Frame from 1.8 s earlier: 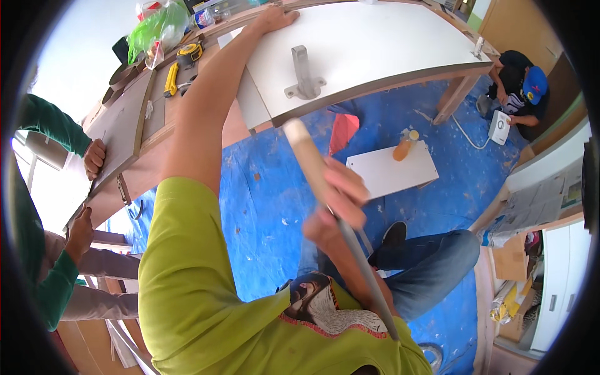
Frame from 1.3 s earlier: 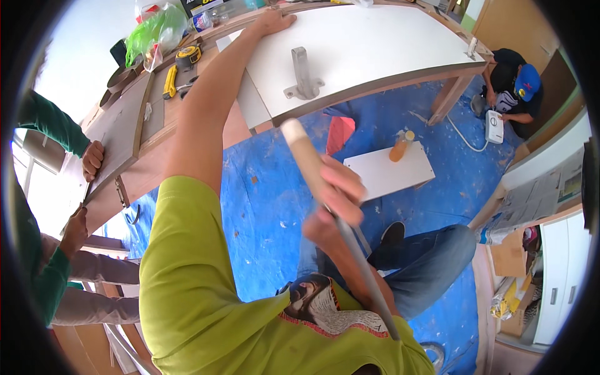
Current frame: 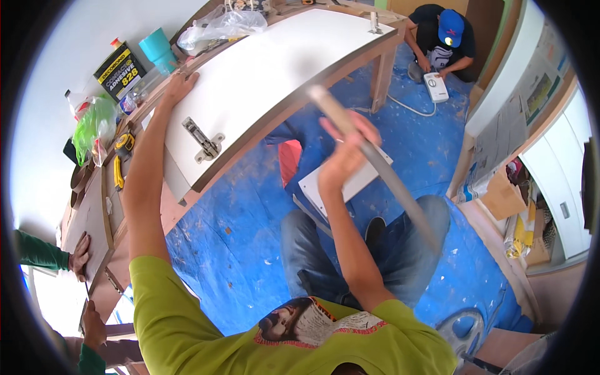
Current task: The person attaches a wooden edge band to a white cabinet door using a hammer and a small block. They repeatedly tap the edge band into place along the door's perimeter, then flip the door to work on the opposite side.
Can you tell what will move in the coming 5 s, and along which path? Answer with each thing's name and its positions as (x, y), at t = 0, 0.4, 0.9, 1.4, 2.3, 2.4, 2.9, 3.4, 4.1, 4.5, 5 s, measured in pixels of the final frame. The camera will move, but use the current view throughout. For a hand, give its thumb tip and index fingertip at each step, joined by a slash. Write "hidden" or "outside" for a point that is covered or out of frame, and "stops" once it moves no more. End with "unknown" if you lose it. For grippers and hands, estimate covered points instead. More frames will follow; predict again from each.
long metal file with wooden handle: (377, 161) (387, 133) (394, 116) (409, 93) (433, 59) (439, 62) (420, 33) (391, 25) (432, 46) (462, 69) (453, 75)
left hand: (196, 75)/(191, 75) (200, 76)/(195, 75) (191, 79)/(187, 77) (189, 83)/(186, 81) stops
right hand: (350, 133)/(345, 117) (375, 120)/(367, 107) (383, 101)/(377, 91) (398, 77)/(390, 71) (425, 47)/(418, 45) (432, 49)/(425, 46) (411, 35)/(406, 36) (382, 25)/(379, 27) (434, 45)/(423, 45) (456, 61)/(450, 55) (446, 60)/(444, 56)

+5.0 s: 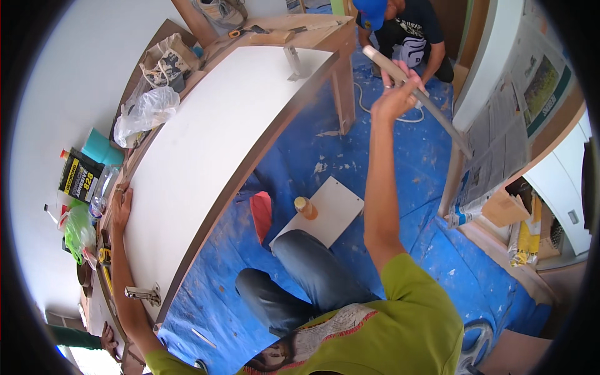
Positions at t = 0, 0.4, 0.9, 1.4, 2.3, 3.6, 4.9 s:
long metal file with wooden handle: (419, 95) (401, 75) (399, 86) (387, 87) (145, 139) (108, 291) (115, 288)
left hand: (128, 190)/(128, 184) (134, 190)/(133, 184) (130, 190)/(128, 184) (129, 193)/(126, 187) (116, 191)/(119, 182) (125, 309)/(115, 305) (114, 219)/(112, 213)
right hand: (407, 75)/(404, 68) (389, 61)/(381, 58) (390, 70)/(383, 67) (379, 76)/(371, 73) (134, 170)/(134, 164) (179, 194)/(170, 176) (199, 182)/(193, 176)

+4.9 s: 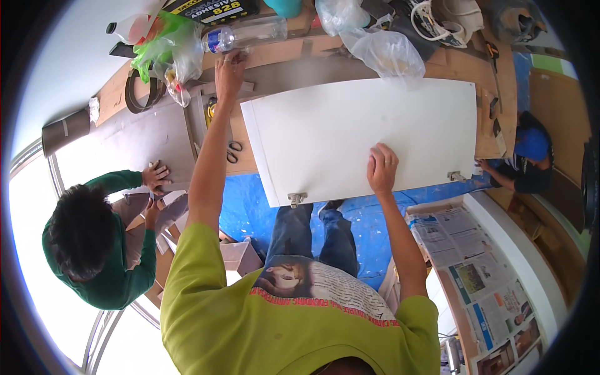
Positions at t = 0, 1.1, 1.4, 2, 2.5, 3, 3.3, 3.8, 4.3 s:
small candy wrapper: (235, 60) (400, 241) (407, 292) (425, 307) (409, 305) (382, 291) (369, 273) (340, 234) (253, 84)
left hand: (242, 63)/(239, 51) (407, 256)/(400, 245) (410, 304)/(401, 290) (424, 305)/(422, 301) (407, 302)/(406, 299) (381, 293)/(381, 289) (366, 273)/(366, 272) (347, 244)/(344, 241) (266, 85)/(264, 84)
right hand: (372, 157)/(372, 150) (409, 254)/(410, 245) (408, 298)/(413, 293) (428, 312)/(432, 312) (415, 314)/(419, 306) (394, 299)/(398, 289) (383, 282)/(388, 275) (371, 253)/(381, 248) unknown

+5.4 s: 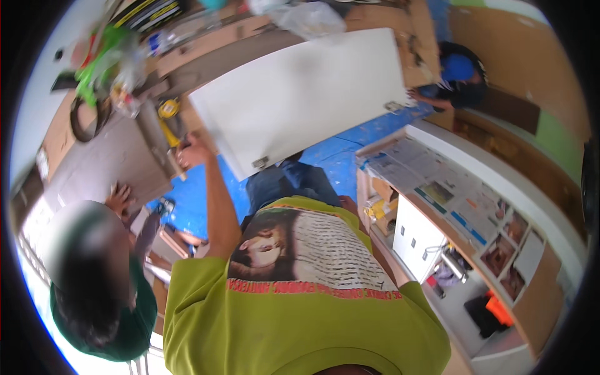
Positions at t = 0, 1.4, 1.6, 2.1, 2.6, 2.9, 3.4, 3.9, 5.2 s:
black-handled scissors: (184, 143) (403, 149) (408, 150) (422, 134) (415, 120) (408, 117) (407, 111) (406, 112) (406, 116)
left hand: (188, 133)/(184, 150) (389, 154)/(390, 144) (403, 156)/(401, 145) (378, 100)/(374, 92) (340, 37)/(334, 31) (344, 38)/(337, 32) (345, 41)/(340, 33) stops
right hand: (338, 205)/(338, 201) (393, 161)/(396, 155) (395, 159)/(398, 154) (416, 135)/(412, 134) (414, 121)/(408, 131) (410, 118)/(405, 132) (409, 110)/(409, 126) (407, 110)/(409, 126) (405, 116)/(411, 129)

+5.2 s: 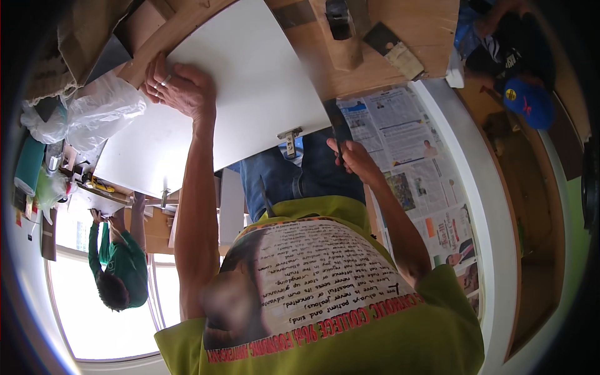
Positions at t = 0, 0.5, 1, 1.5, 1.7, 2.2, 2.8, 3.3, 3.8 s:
black-handled scissors: (336, 139) (337, 139) (336, 138) (336, 136) (336, 136) (336, 135) (349, 120) (329, 127) (328, 128)
right hand: (329, 143)/(340, 159) (330, 141)/(339, 158) (328, 139)/(339, 155) (328, 139)/(339, 155) (329, 139)/(339, 154) (328, 136)/(337, 151) (343, 117)/(335, 119) (332, 119)/(324, 117) (329, 120)/(321, 122)

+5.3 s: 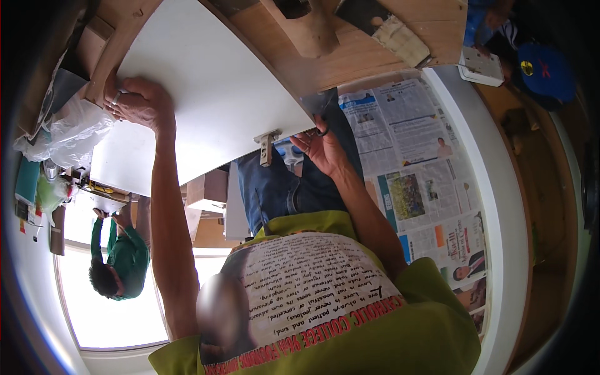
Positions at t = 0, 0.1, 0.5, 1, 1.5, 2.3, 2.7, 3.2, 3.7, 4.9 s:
long metal file with wooden handle: (102, 195) (102, 195) (102, 195) (102, 195) (102, 195) (102, 195) (102, 195) (102, 195) (102, 195) (146, 218)
black-handled scissors: (318, 127) (318, 127) (318, 127) (324, 130) (398, 10) outside stops
left hand: (126, 79)/(117, 73) (125, 79)/(118, 75) (126, 80)/(115, 72) (126, 80)/(115, 75) (128, 78)/(118, 69) (132, 76)/(115, 67) (142, 62)/(121, 58) (137, 145)/(126, 142) (118, 181)/(113, 181) (200, 202)/(190, 197)
right hand: (318, 117)/(305, 121) (318, 116)/(305, 119) (319, 117)/(305, 119) (325, 120)/(316, 122) (382, 27)/(410, 22) outside (321, 76)/(322, 72) (273, 57)/(264, 39) (280, 45)/(278, 27) (179, 230)/(155, 199)

